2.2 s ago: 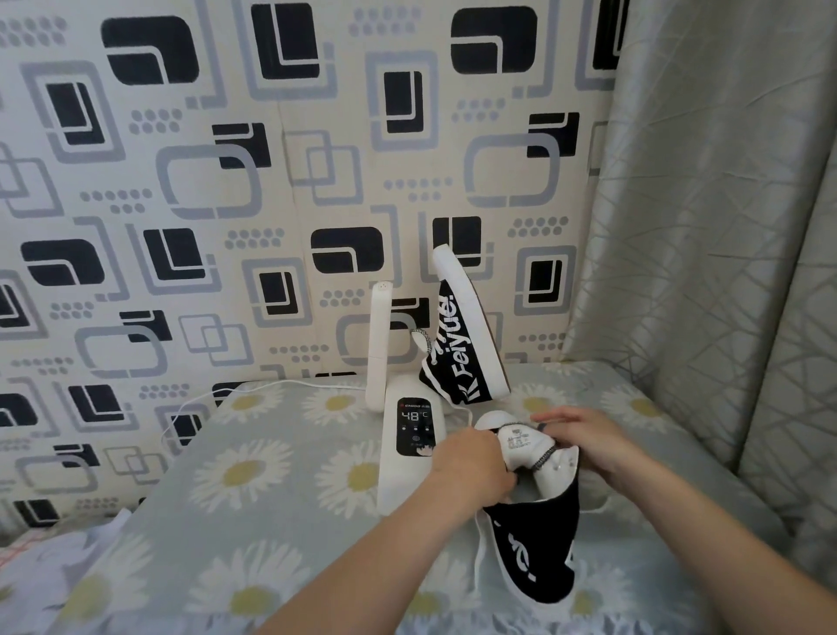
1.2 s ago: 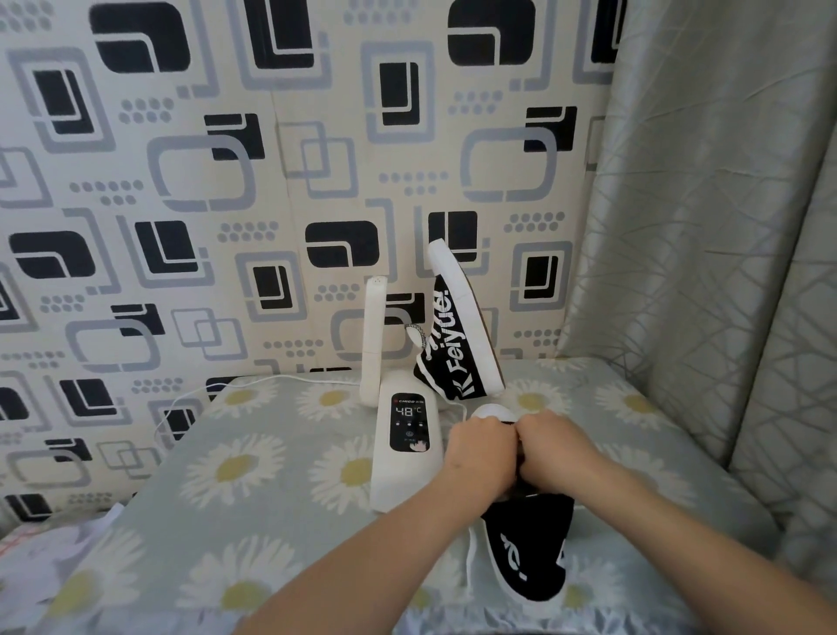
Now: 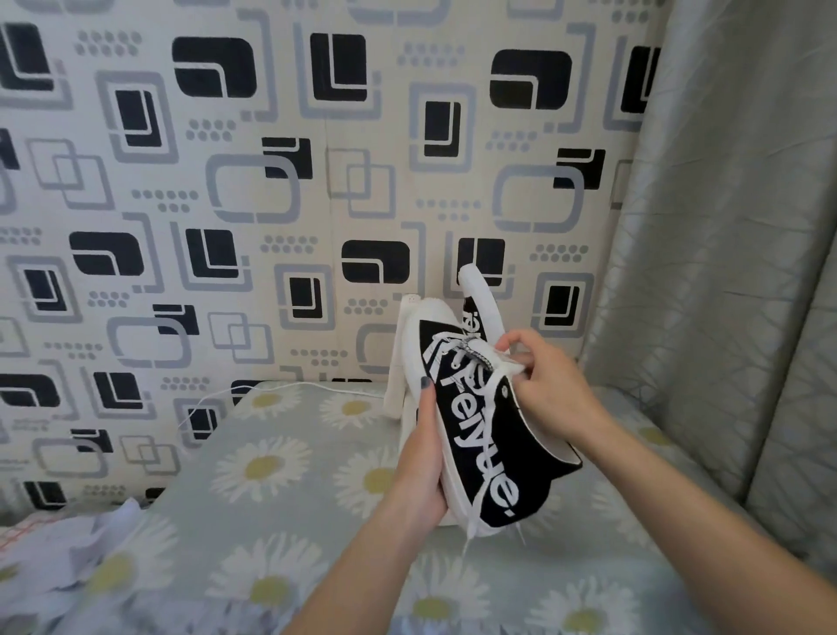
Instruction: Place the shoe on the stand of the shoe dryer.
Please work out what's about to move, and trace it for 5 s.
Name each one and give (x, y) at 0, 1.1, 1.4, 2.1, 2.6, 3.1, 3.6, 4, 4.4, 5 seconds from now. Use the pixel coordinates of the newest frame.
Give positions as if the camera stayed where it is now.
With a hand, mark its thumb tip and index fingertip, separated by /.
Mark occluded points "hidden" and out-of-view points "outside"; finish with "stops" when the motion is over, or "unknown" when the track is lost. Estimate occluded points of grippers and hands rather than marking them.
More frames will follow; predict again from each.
black Feiyue canvas sneaker with white sole: (479, 419) (366, 267) (383, 261) (398, 289) (396, 318) (397, 319) (396, 327) (394, 335) stops
left hand: (441, 378)/(481, 391) (360, 285)/(318, 244) (377, 271)/(342, 230) (398, 283)/(381, 244) (399, 314)/(386, 281) (406, 294)/(383, 271) (400, 305)/(386, 286) (391, 319)/(380, 300) (390, 323)/(379, 306) (414, 279)/(405, 265)
right hand: (502, 374)/(492, 356) (390, 275)/(373, 269) (407, 262)/(409, 271) (416, 300)/(408, 300) (414, 328)/(406, 325) (441, 365)/(425, 355) (408, 423)/(430, 392) (409, 426)/(426, 395) stops

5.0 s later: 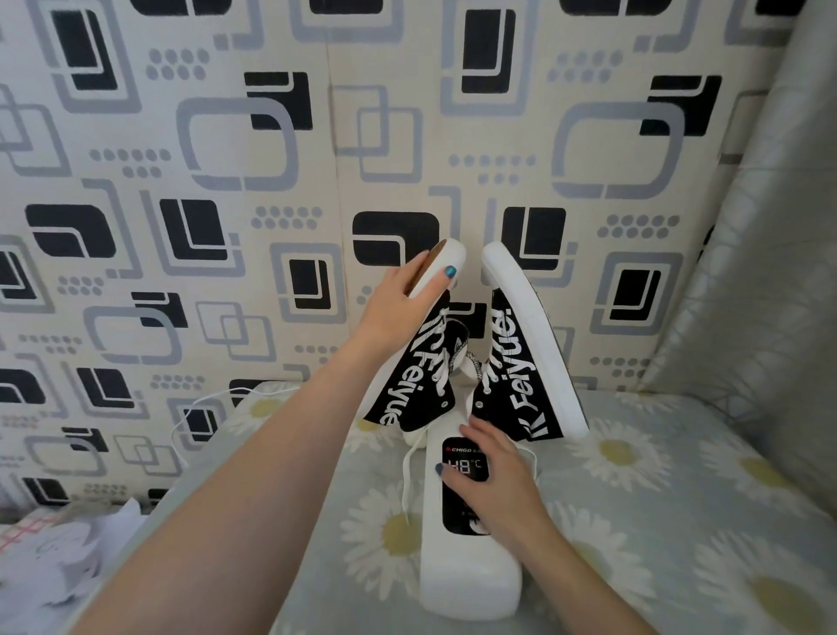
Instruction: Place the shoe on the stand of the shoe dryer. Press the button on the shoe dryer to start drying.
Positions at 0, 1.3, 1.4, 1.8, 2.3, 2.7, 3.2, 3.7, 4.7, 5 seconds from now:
left hand: (449, 267)/(435, 245) (397, 375)/(393, 360) (391, 409)/(377, 401) (474, 504)/(452, 470) (470, 515)/(451, 476) (476, 508)/(448, 480) (474, 508)/(459, 476) (467, 508)/(461, 491) (463, 503)/(467, 500) (464, 503)/(468, 500)
right hand: (438, 465)/(458, 423) (461, 477)/(465, 445) (465, 483)/(474, 448) (472, 500)/(490, 455) (491, 511)/(496, 458) stops

